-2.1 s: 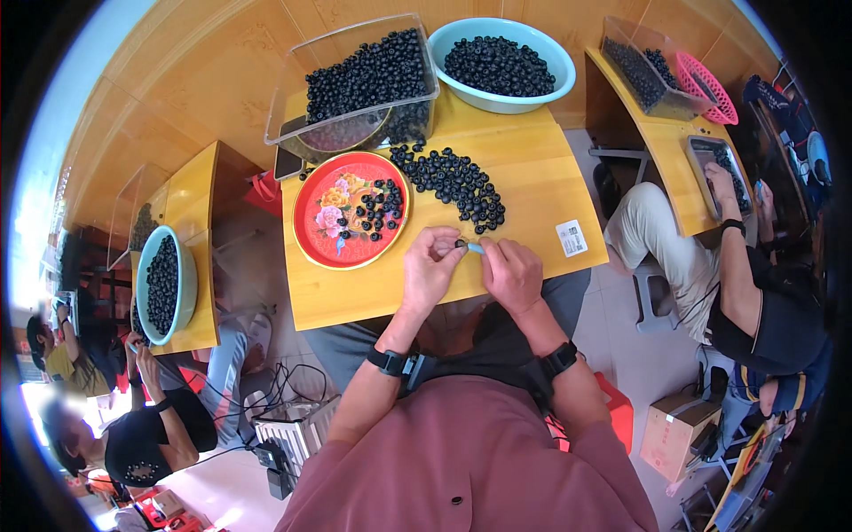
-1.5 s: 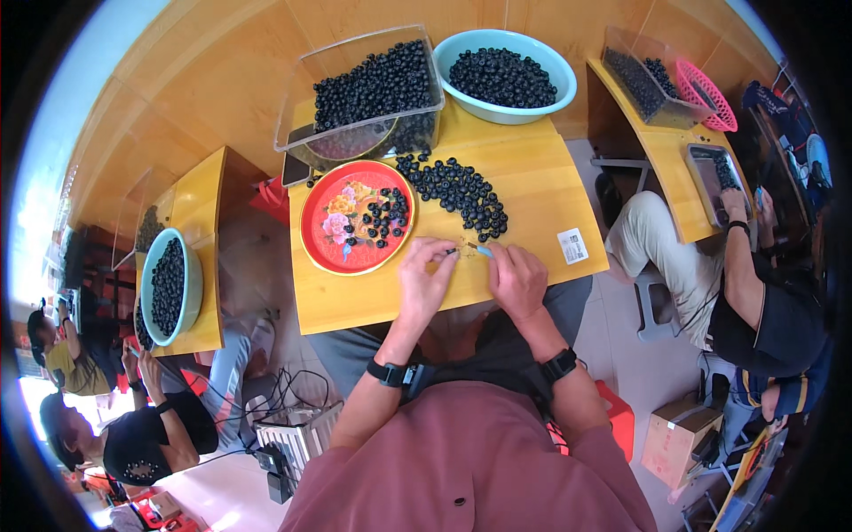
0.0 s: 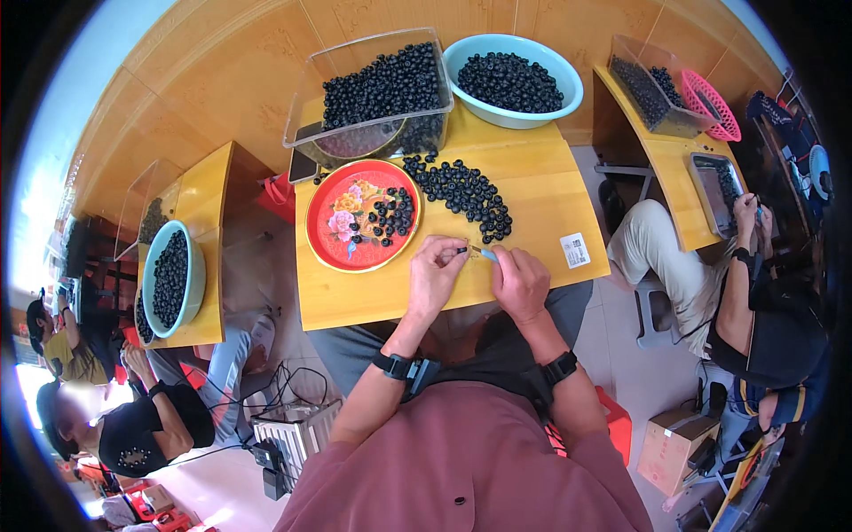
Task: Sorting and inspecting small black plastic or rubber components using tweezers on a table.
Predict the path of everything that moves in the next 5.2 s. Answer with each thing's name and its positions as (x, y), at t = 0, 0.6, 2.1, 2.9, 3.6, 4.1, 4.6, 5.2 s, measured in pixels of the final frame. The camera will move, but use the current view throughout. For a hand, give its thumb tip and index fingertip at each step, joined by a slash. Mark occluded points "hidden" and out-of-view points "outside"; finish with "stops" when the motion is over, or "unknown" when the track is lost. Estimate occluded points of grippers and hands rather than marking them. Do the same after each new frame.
small black component: hidden hidden hidden (453, 223) (465, 249) (467, 251) (464, 250) hidden
left hand: (466, 254)/(462, 245) (468, 258)/(461, 243) (399, 225)/(394, 215) (454, 228)/(450, 218) (465, 253)/(461, 239) (468, 257)/(461, 240) (465, 255)/(459, 242) (400, 222)/(398, 209)

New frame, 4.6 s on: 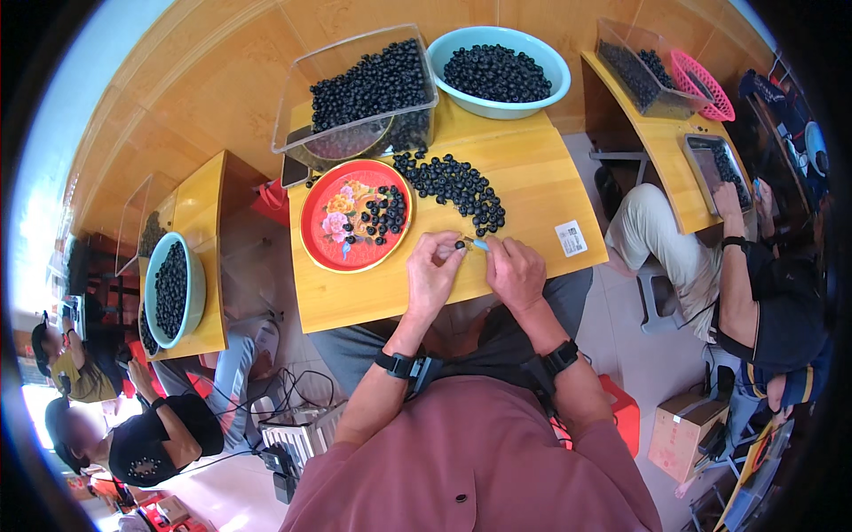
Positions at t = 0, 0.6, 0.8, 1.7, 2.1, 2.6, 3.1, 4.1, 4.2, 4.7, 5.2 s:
small black component: hidden hidden hidden (449, 234) (456, 240) (463, 245) (459, 243) hidden hidden hidden hidden
small black component: hidden hidden hidden hidden hidden hidden hidden (467, 212) (468, 212) (467, 226) (454, 240)
left hand: (461, 249)/(454, 237) (394, 220)/(390, 207) (436, 226)/(444, 212) (455, 240)/(454, 229) (459, 245)/(454, 234) (465, 250)/(459, 234) (463, 247)/(454, 233) (459, 222)/(462, 211) (461, 221)/(465, 210) (467, 231)/(465, 219) (460, 246)/(454, 235)

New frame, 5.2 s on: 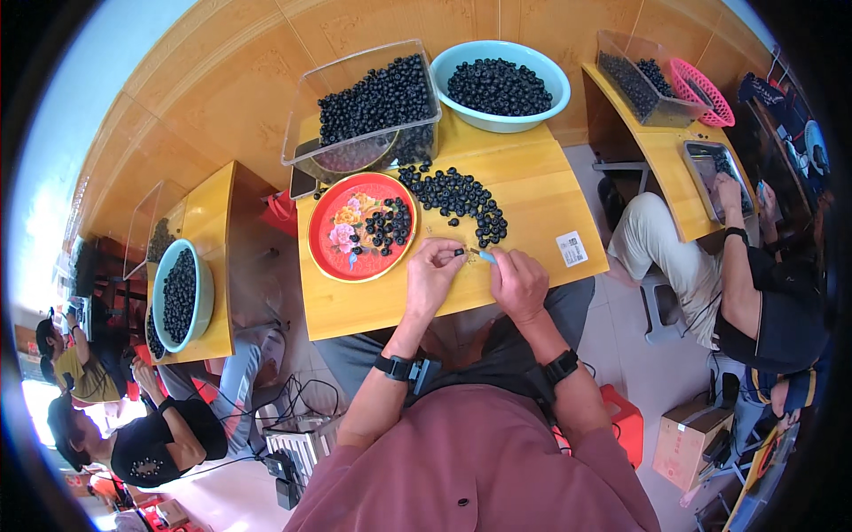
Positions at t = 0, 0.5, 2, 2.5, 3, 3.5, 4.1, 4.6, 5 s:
small black component: (454, 222) (454, 222) (454, 222) (453, 229) (453, 236) (455, 250) (464, 257) stops
left hand: (464, 257)/(458, 246) (466, 261)/(460, 249) (407, 241)/(401, 231) (455, 231)/(461, 219) (453, 240)/(457, 231) (459, 252)/(456, 243) (466, 262)/(458, 247) stops

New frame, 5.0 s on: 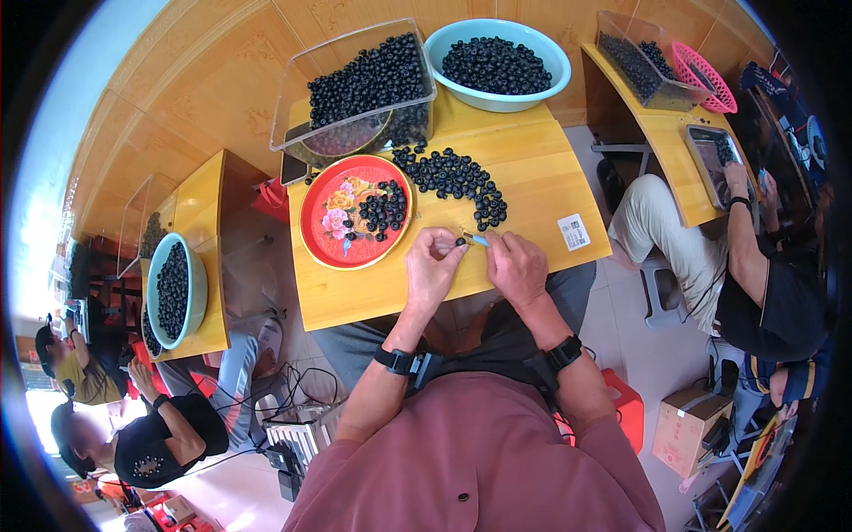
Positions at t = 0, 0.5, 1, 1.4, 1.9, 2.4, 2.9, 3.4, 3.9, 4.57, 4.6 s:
left hand: (463, 246)/(450, 235) (463, 247)/(455, 229) (461, 245)/(458, 234) (461, 243)/(456, 237) (459, 242)/(454, 231) (463, 245)/(456, 231) (465, 247)/(456, 234) (450, 245)/(445, 235) (444, 234)/(441, 220) (464, 237)/(458, 227) (463, 238)/(458, 227)

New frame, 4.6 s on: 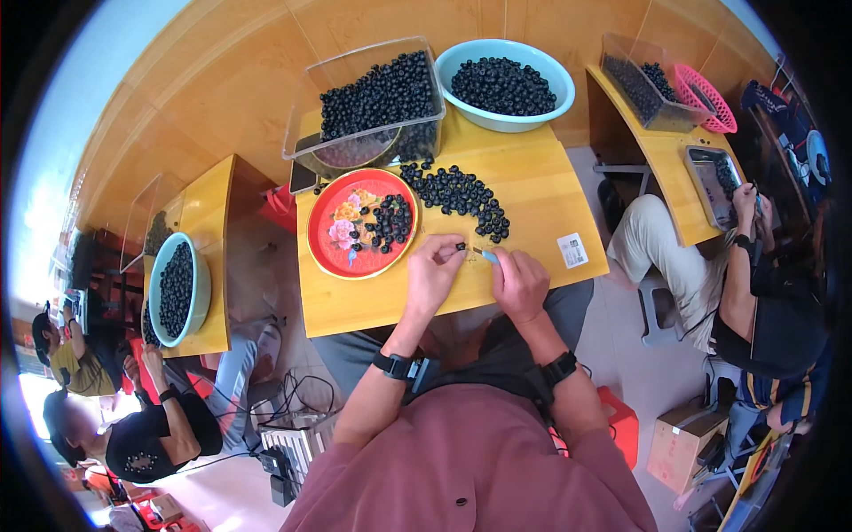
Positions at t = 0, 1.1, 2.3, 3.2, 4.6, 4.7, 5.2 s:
left hand: (465, 253)/(460, 242) (470, 260)/(458, 243) (475, 239)/(477, 227) (466, 255)/(462, 241) (468, 258)/(461, 246) (467, 258)/(462, 247) (405, 221)/(396, 207)

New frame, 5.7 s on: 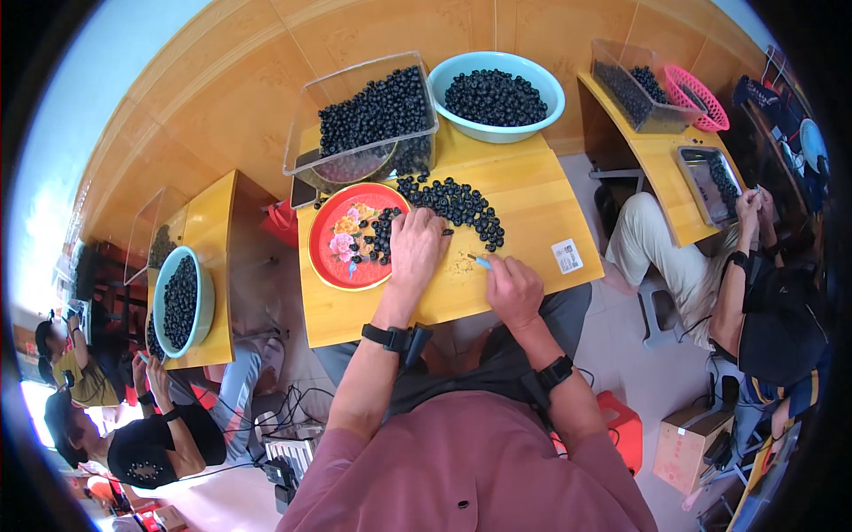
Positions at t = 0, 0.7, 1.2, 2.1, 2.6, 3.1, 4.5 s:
blue-handled small tool: (482, 262) (482, 263) (483, 265) (477, 271) (480, 262) (481, 261) (485, 185)
small black component: (447, 231) (456, 254) (460, 261) (465, 267) (458, 262) hidden hidden
left hand: (444, 237)/(441, 227) (459, 258)/(452, 249) (463, 266)/(460, 255) (467, 272)/(460, 259) (462, 268)/(457, 259) (408, 258)/(402, 245) (445, 266)/(440, 265)
right hand: (494, 264)/(492, 260) (493, 265)/(493, 261) (492, 268)/(492, 261) (488, 273)/(488, 267) (493, 267)/(492, 261) (492, 266)/(492, 258) (478, 194)/(480, 205)

